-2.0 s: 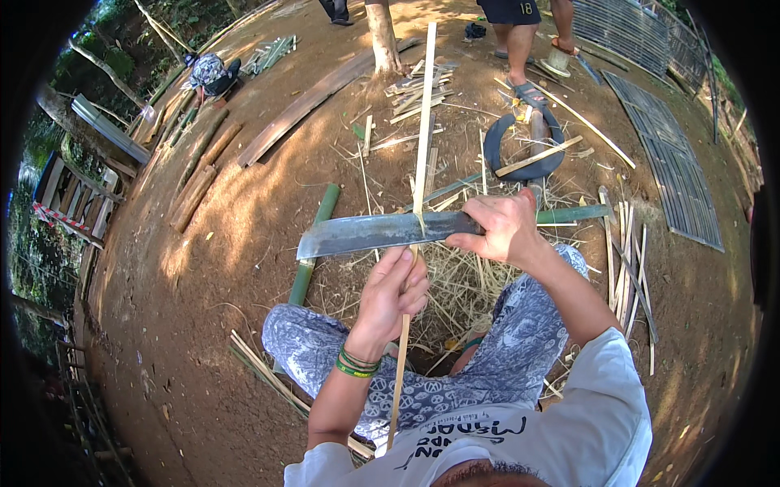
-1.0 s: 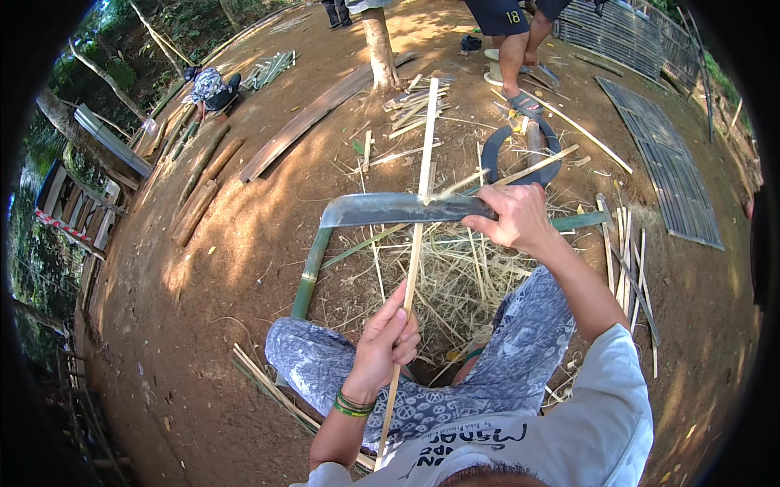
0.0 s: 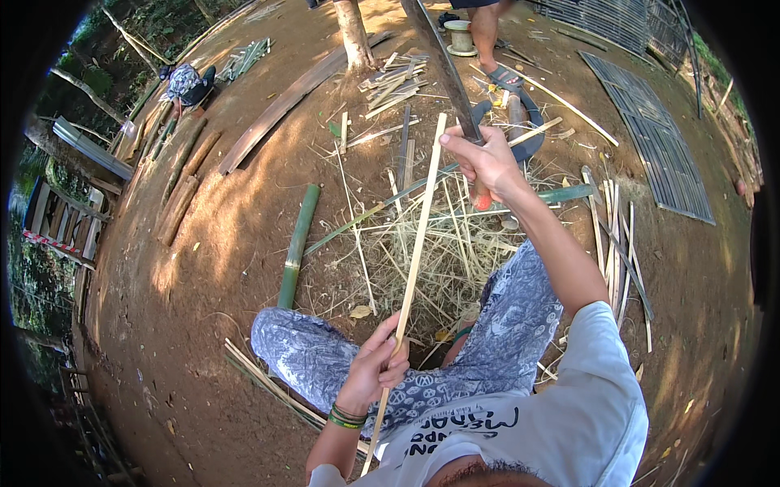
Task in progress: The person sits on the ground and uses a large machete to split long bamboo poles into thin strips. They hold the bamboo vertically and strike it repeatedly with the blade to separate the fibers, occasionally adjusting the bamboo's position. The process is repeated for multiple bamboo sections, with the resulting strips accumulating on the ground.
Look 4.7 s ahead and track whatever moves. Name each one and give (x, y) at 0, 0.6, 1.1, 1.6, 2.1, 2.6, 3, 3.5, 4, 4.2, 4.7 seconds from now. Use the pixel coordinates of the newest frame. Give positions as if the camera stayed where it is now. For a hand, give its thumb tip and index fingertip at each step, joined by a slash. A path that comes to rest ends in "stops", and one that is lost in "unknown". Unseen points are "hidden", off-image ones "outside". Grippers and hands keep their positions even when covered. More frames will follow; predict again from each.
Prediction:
machete with wooden handle: (452, 85) (427, 84) (372, 271) (380, 257) (399, 209) (430, 81) (489, 24) (409, 126) (418, 96) (462, 71) (552, 99)
long thin pale bamboo strip: (413, 274) (401, 268) (391, 244) (396, 239) (397, 244) (399, 250) (380, 236) (392, 240) (383, 246) (353, 249) (359, 266)
left hand: (391, 340)/(400, 312) (392, 297)/(409, 278) (349, 247)/(386, 226) (359, 258)/(395, 240) (377, 272)/(397, 246) (388, 284)/(398, 251) (374, 259)/(379, 230) (388, 210)/(398, 184) (378, 259)/(389, 227) (350, 257)/(357, 228) (354, 254)/(359, 224)
right hand: (442, 138)/(447, 142) (438, 127)/(437, 151) (409, 284)/(424, 258) (415, 270)/(427, 243) (431, 220)/(445, 203) (461, 102)/(472, 110) (492, 39)/(490, 65) (414, 173)/(411, 169) (430, 139)/(425, 153) (476, 114)/(444, 121) (560, 148)/(475, 105)

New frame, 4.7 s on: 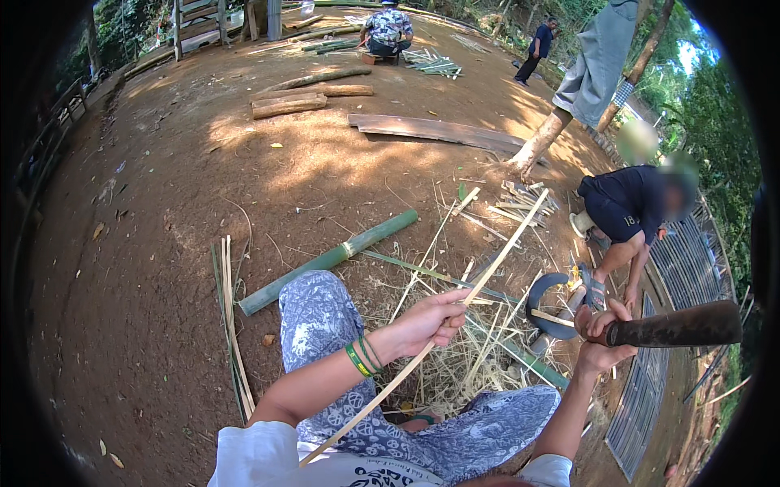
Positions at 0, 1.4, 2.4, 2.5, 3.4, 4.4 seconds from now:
machete with wooden handle: (652, 331) (713, 389) (501, 308) (494, 314) (470, 311) (475, 306)
long thin pale bamboo strip: (451, 319) (460, 333) (483, 321) (483, 323) (496, 301) (494, 296)
left hand: (462, 309)/(475, 291) (469, 326)/(480, 311) (485, 283)/(506, 294) (483, 282)/(506, 293) (464, 277)/(495, 292) (456, 283)/(487, 299)
right hand: (637, 357)/(614, 299) (725, 393)/(730, 337) (505, 337)/(510, 329) (497, 340)/(503, 329) (492, 333)/(509, 313) (492, 330)/(509, 313)

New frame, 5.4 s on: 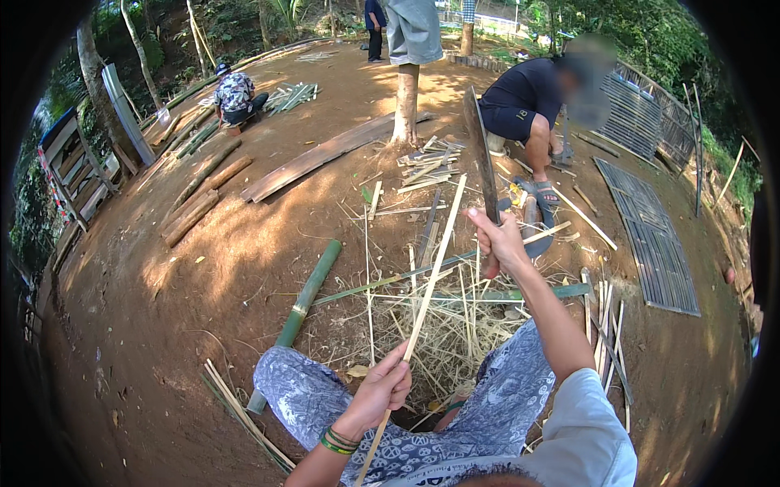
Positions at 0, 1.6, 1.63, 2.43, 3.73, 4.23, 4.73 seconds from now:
machete with wooden handle: (486, 177) (425, 254) (425, 255) (455, 248) (417, 300) (505, 192) (409, 334)
long thin pale bamboo strip: (420, 317) (413, 318) (413, 319) (400, 340) (418, 329) (414, 353) (423, 318)
left hand: (403, 366)/(408, 341) (408, 334)/(409, 303) (408, 336)/(409, 305) (394, 350)/(400, 325) (412, 340)/(414, 311) (407, 370)/(411, 342) (413, 336)/(416, 311)
right hand: (472, 211)/(466, 218) (453, 280)/(465, 253) (455, 277)/(466, 251) (477, 274)/(474, 275) (445, 315)/(459, 294) (510, 225)/(501, 242) (435, 347)/(448, 316)

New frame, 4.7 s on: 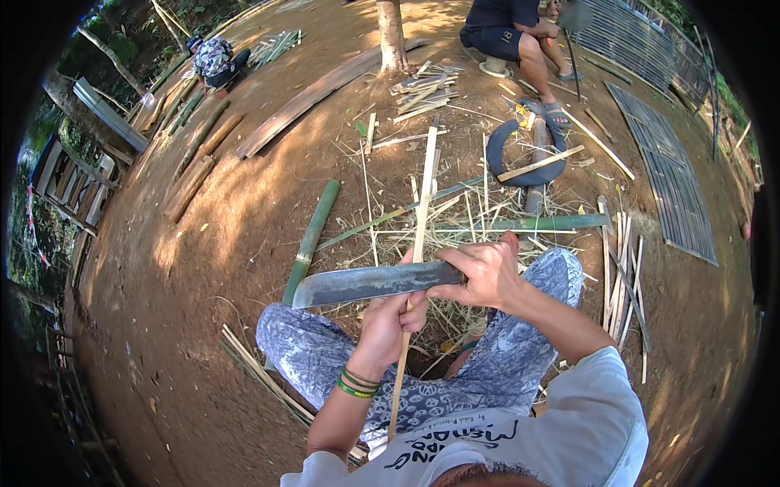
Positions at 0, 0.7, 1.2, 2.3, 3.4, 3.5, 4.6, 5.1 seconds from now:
machete with wooden handle: (402, 279) (409, 238) (413, 261) (465, 134) (532, 84) (537, 86) (535, 98) (592, 119)
long thin pale bamboo strip: (417, 259) (412, 283) (403, 293) (414, 297) (348, 214) (331, 168) (394, 247) (379, 255)
left hand: (406, 281)/(409, 252) (408, 301)/(410, 269) (401, 308)/(400, 276) (405, 299)/(425, 282) (300, 314)/(299, 305) (296, 310)/(297, 301) (331, 332)/(329, 330) (242, 363)/(253, 361)
right hand: (432, 292)/(446, 255) (444, 243)/(457, 219) (441, 249)/(456, 226) (448, 173)/(436, 176) (510, 103)/(500, 109) (518, 103)/(502, 110) (507, 96)/(505, 106) (573, 101)/(570, 112)

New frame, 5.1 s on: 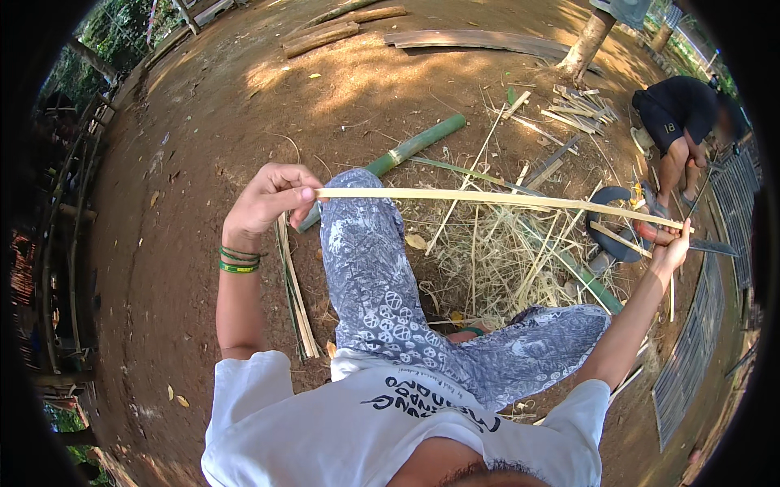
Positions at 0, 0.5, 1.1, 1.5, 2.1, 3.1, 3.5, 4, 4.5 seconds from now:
machete with wooden handle: (690, 243) (630, 231) (564, 183) (573, 173) (533, 186) (532, 190) (533, 192) (533, 193) (537, 201)
long thin pale bamboo strip: (494, 197) (458, 140) (501, 62) (514, 216) (512, 239) (509, 239) (509, 240) (510, 242) (515, 226)
left hand: (315, 195)/(323, 201) (237, 87)/(300, 81) (462, 29)/(494, 60) (507, 185)/(504, 195) (515, 227)/(511, 222) stops
right hand: (687, 218)/(680, 224) (621, 212)/(614, 221) (571, 194)/(548, 187) (585, 257)/(545, 202) (560, 257)/(518, 220) (558, 257)/(517, 223) (558, 258)/(517, 224) (557, 258)/(517, 224) (561, 256)/(512, 243)

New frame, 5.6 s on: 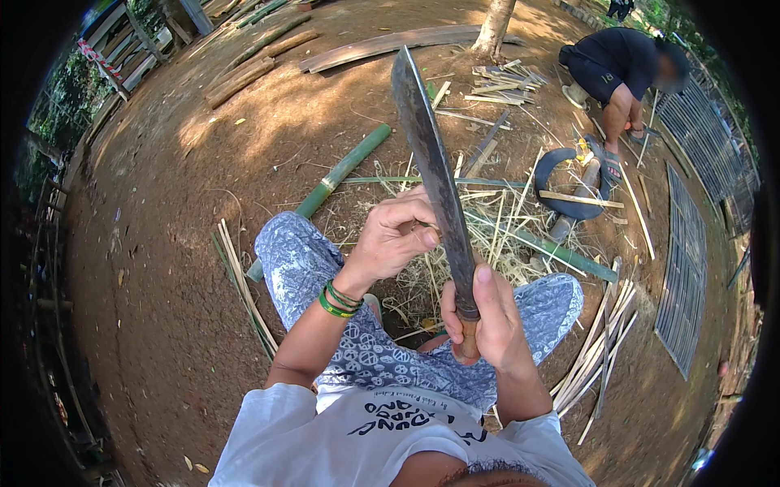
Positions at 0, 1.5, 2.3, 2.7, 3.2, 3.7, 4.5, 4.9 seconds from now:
machete with wooden handle: (446, 205) (464, 212) (472, 215) (467, 211) (460, 217) (455, 207) (460, 199) (459, 201)
left hand: (441, 244)/(442, 231) (463, 236)/(462, 232) (467, 230)/(470, 225) (465, 230)/(461, 228) (458, 230)/(450, 227) (456, 222)/(450, 221) (461, 217)/(460, 215) (459, 218)/(453, 218)
right hand: (485, 262)/(439, 248) (492, 259)/(460, 236) (501, 250)/(463, 236) (495, 250)/(460, 233) (487, 253)/(455, 231) (486, 246)/(455, 224) (486, 243)/(466, 212) (484, 238)/(455, 219)

